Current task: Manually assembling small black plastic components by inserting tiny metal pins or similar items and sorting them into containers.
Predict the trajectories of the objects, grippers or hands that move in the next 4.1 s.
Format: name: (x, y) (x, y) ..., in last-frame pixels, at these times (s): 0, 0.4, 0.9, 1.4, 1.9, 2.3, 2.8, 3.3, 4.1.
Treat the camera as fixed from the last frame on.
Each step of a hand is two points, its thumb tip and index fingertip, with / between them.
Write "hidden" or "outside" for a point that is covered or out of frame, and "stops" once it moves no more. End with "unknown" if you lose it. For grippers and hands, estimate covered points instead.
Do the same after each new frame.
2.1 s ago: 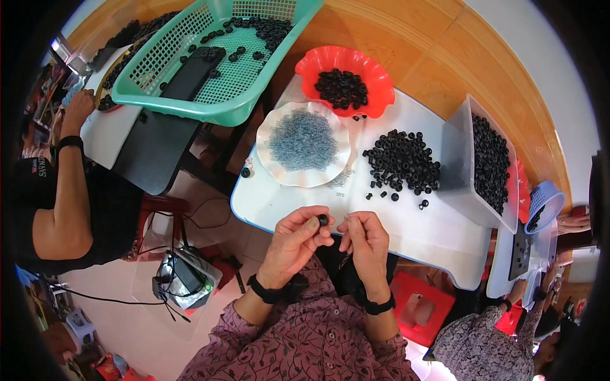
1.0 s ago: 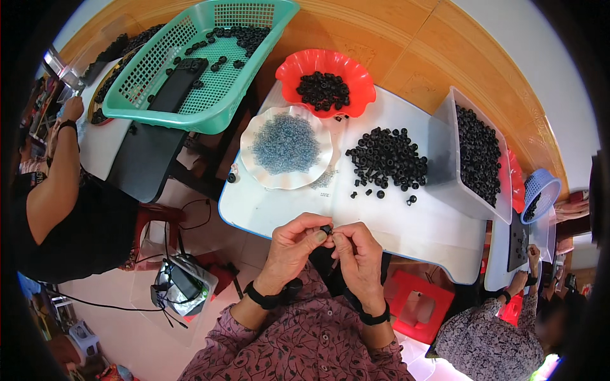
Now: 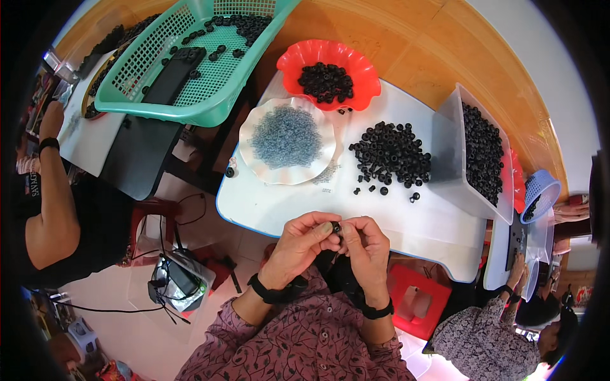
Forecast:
small black plastic plunger: (356, 190) (356, 190) (357, 198) (357, 205) (350, 225) (346, 229) stops
right hand: (346, 226)/(344, 227) (340, 227)/(341, 228) (366, 205)/(360, 187) (359, 208)/(358, 200) (352, 229)/(350, 217) (347, 234)/(347, 222) (342, 238)/(344, 226) stops

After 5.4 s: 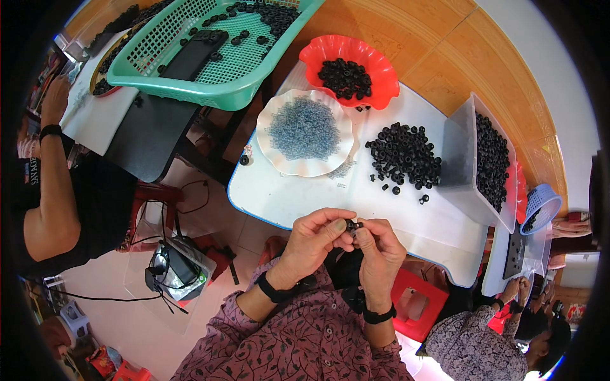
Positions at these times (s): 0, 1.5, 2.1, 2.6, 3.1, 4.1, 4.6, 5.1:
left hand: (340, 223)/(352, 214) (339, 231)/(347, 219) (342, 237)/(352, 226) (342, 236)/(352, 222) (341, 238)/(349, 223) (341, 238)/(348, 225) (339, 236)/(345, 221) (336, 235)/(344, 222)

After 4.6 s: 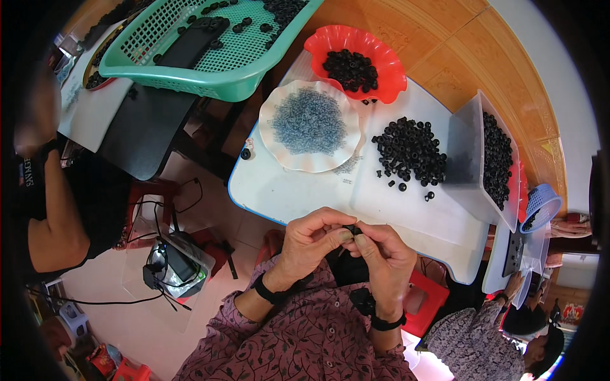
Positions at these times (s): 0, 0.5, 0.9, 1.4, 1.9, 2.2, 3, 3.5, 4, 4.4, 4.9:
round black plastic housing: (351, 230) (349, 230) (351, 230) (348, 232) (348, 232) (345, 229) (343, 227) (346, 227) (356, 235) (364, 245) (367, 248)
small black plastic plunger: (357, 231) (356, 230) (355, 232) (354, 235) hidden hidden (350, 230) (357, 230) (364, 240) (371, 248) (375, 251)
left hand: (346, 234)/(353, 219) (343, 233)/(351, 220) (345, 236)/(352, 222) (344, 236)/(350, 224) (342, 236)/(349, 223) (339, 233)/(346, 221) (337, 231)/(345, 218) (335, 229)/(349, 215) (344, 233)/(357, 222) (352, 241)/(366, 232) (360, 242)/(375, 239)
right hand: (360, 237)/(360, 225) (361, 237)/(360, 227) (358, 237)/(359, 228) (358, 242)/(358, 229) (354, 239)/(356, 229) (351, 236)/(354, 226) (350, 236)/(355, 224) (357, 238)/(362, 225) (365, 246)/(370, 235) (373, 255)/(377, 244) (378, 260)/(383, 249)

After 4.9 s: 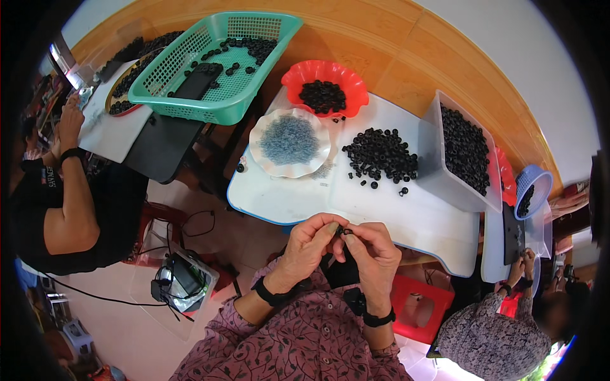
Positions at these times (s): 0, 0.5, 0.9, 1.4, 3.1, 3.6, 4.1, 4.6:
round black plastic housing: (340, 231) (347, 227) (347, 229) (346, 233) (349, 238) (349, 239) (348, 240) hidden
small black plastic plunger: (347, 231) (352, 230) (353, 230) (360, 231) (357, 236) (354, 238) hidden hidden
left hand: (333, 225)/(347, 222) (338, 224)/(351, 219) (338, 227)/(349, 219) (338, 230)/(350, 222) (344, 240)/(349, 230) (343, 242)/(348, 233) (340, 241)/(346, 233) (337, 238)/(346, 231)
right hand: (351, 239)/(353, 228) (355, 236)/(358, 226) (358, 235)/(360, 225) (364, 237)/(366, 226) (362, 238)/(362, 233) (361, 240)/(361, 234) (358, 241)/(360, 235) (343, 249)/(346, 240)

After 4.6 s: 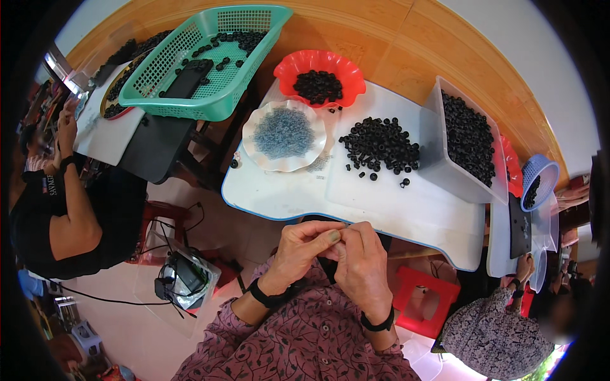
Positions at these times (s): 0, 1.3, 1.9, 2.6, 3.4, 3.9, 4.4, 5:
right hand: (340, 246)/(342, 236) (350, 239)/(353, 229) (352, 239)/(354, 230) (353, 240)/(353, 230) (351, 236)/(351, 227) stops

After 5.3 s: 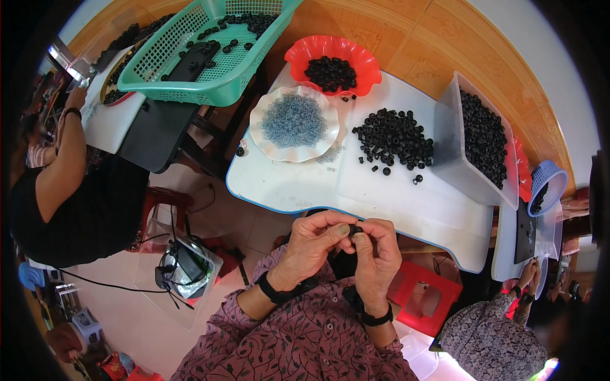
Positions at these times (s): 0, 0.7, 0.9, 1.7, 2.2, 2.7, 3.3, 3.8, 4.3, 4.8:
round black plastic housing: (354, 230) (353, 230) (352, 231) (350, 230) (349, 229) (342, 228) (345, 240) (341, 230) (349, 179) hidden
left hand: (343, 227)/(352, 218) (342, 227)/(349, 221) (341, 227)/(349, 220) (343, 229)/(350, 220) (340, 224)/(353, 216) (331, 235)/(346, 218) (340, 243)/(350, 232) (326, 225)/(349, 221) (342, 165)/(351, 170) (334, 79)/(343, 85)
right hand: (360, 233)/(362, 227) (358, 233)/(361, 227) (356, 232)/(359, 226) (354, 235)/(353, 224) (338, 236)/(362, 206) (311, 239)/(348, 205) (327, 243)/(351, 208) (318, 246)/(362, 202) (350, 227)/(364, 206) (352, 230)/(363, 213)

